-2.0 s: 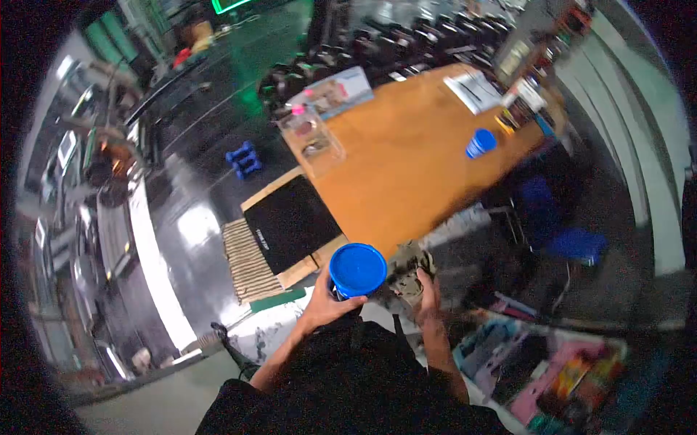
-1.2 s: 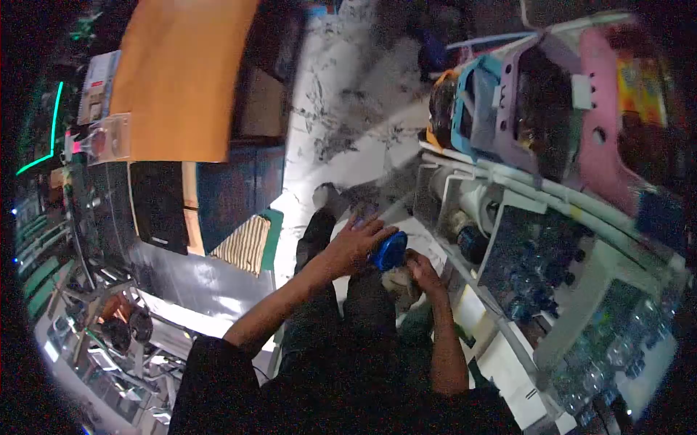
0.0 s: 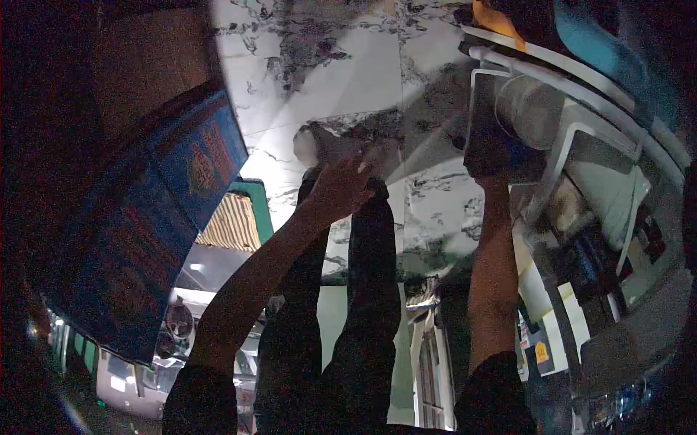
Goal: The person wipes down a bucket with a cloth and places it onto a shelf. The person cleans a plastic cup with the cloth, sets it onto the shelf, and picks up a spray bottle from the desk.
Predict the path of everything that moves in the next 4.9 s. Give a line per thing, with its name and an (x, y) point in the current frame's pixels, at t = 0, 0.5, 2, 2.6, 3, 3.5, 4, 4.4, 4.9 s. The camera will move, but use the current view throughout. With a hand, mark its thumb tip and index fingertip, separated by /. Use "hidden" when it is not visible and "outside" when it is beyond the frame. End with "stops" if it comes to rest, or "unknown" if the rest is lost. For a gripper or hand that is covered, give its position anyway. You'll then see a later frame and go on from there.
left hand: (372, 191)/(374, 161) (361, 194)/(360, 167) unknown
right hand: (501, 143)/(489, 134) (494, 133)/(476, 127) unknown

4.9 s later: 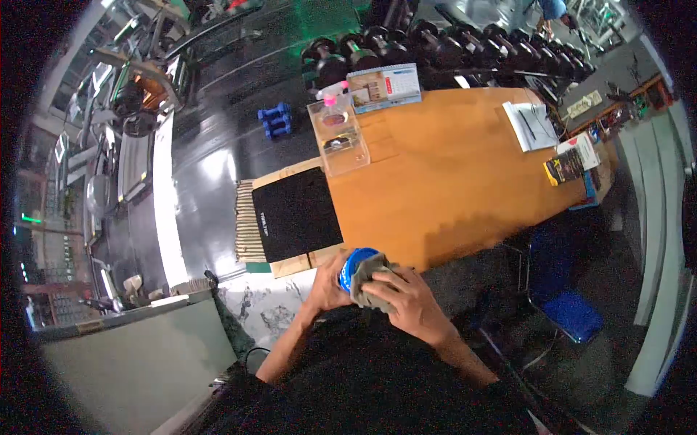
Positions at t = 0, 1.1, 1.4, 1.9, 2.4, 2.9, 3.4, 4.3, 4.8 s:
blue Isoplus plastic cup: (356, 271) (332, 282) (311, 271) (316, 293) (316, 272) (317, 255) (305, 242) (320, 242) (293, 234)
olive-green cloth: (372, 283) (359, 287) (318, 298) (305, 289) (339, 286) (339, 247) (367, 255) (333, 225) (333, 281)
left hand: (366, 295)/(359, 252) (331, 311)/(321, 263) (320, 300)/(307, 252) (318, 310)/(309, 268) (324, 297)/(301, 252) (332, 281)/(310, 235) (310, 244)/(292, 229) (311, 236)/(315, 230) (265, 231)/(297, 221)
right hand: (388, 300)/(369, 283) (361, 290)/(346, 266) (337, 317)/(306, 306) (327, 301)/(296, 285) (352, 295)/(325, 273) (363, 261)/(337, 246) (375, 252)/(352, 232) (332, 243)/(338, 208) (354, 287)/(330, 275)

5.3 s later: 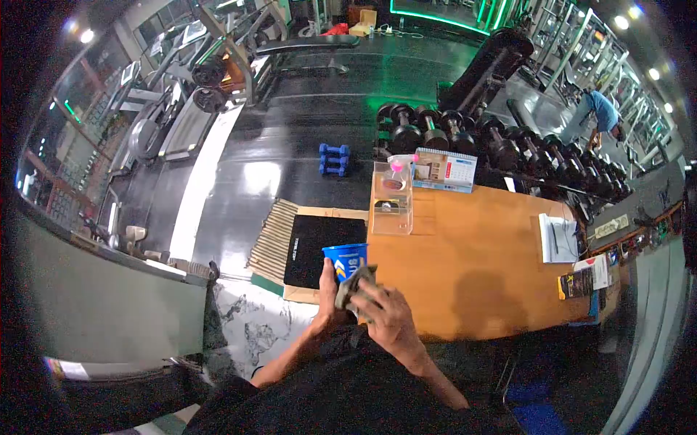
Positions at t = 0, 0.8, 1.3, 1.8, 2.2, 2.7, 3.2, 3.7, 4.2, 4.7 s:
blue Isoplus plastic cup: (347, 270) (345, 277) (342, 276) (337, 280) (339, 278) (342, 282) (354, 286) (344, 270) (335, 274) (335, 275)
olive-green cloth: (355, 287) (362, 286) (360, 311) (350, 317) (343, 294) (350, 277) (367, 269) (379, 268) (360, 283) (359, 282)
left hand: (321, 260)/(356, 263) (332, 262)/(340, 257) (335, 262)/(340, 264) (327, 263)/(341, 270) (321, 263)/(353, 274) (323, 258)/(350, 258) (339, 260)/(344, 253) (318, 258)/(349, 261) (311, 266)/(345, 269) (310, 267)/(344, 269)
right hand: (367, 311)/(354, 294) (377, 300)/(371, 276) (369, 318)/(360, 293) (364, 316)/(352, 298) (357, 312)/(341, 297) (360, 297)/(347, 277) (373, 284)/(365, 266) (386, 283)/(381, 258) (371, 296)/(359, 270) (364, 294)/(354, 272)

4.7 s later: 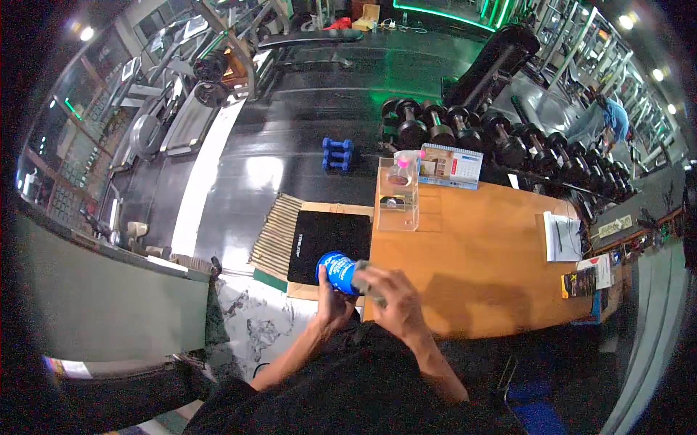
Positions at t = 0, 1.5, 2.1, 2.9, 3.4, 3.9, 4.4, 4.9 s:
blue Isoplus plastic cup: (341, 273) (321, 303) (279, 328) (288, 415) (319, 418) (321, 414) stops
olive-green cloth: (367, 282) (379, 308) (298, 354) (264, 413) (308, 405) stops
left hand: (316, 266)/(350, 267) (300, 266)/(342, 290) (273, 319)/(291, 310) (288, 416)/(305, 416) (300, 399)/(306, 395) (302, 379)/(309, 375) (303, 379)/(308, 377) (305, 373)/(309, 373)
right hand: (372, 294)/(363, 272) (390, 301)/(401, 279) (306, 346)/(309, 340) (276, 420)/(281, 415) (316, 409)/(317, 407) stops

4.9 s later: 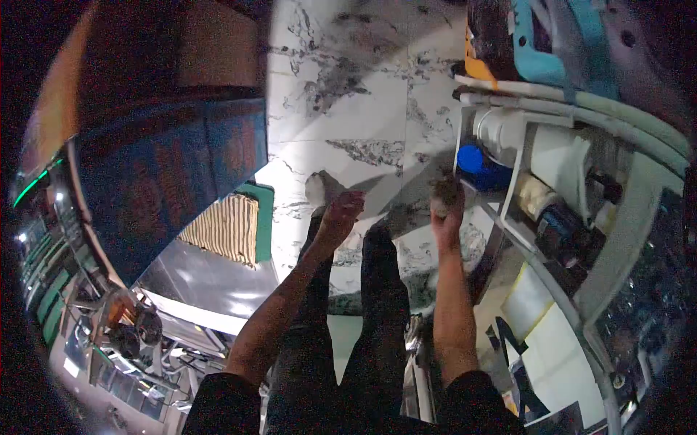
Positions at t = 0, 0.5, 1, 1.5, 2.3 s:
olive-green cloth: (444, 197) (360, 333) outside hidden hidden
left hand: (360, 208)/(362, 196) (206, 350)/(219, 320) (150, 428)/(146, 410) (91, 379)/(88, 368) unknown
right hand: (458, 190)/(455, 177) (379, 334)/(365, 299) outside/(149, 409) unknown

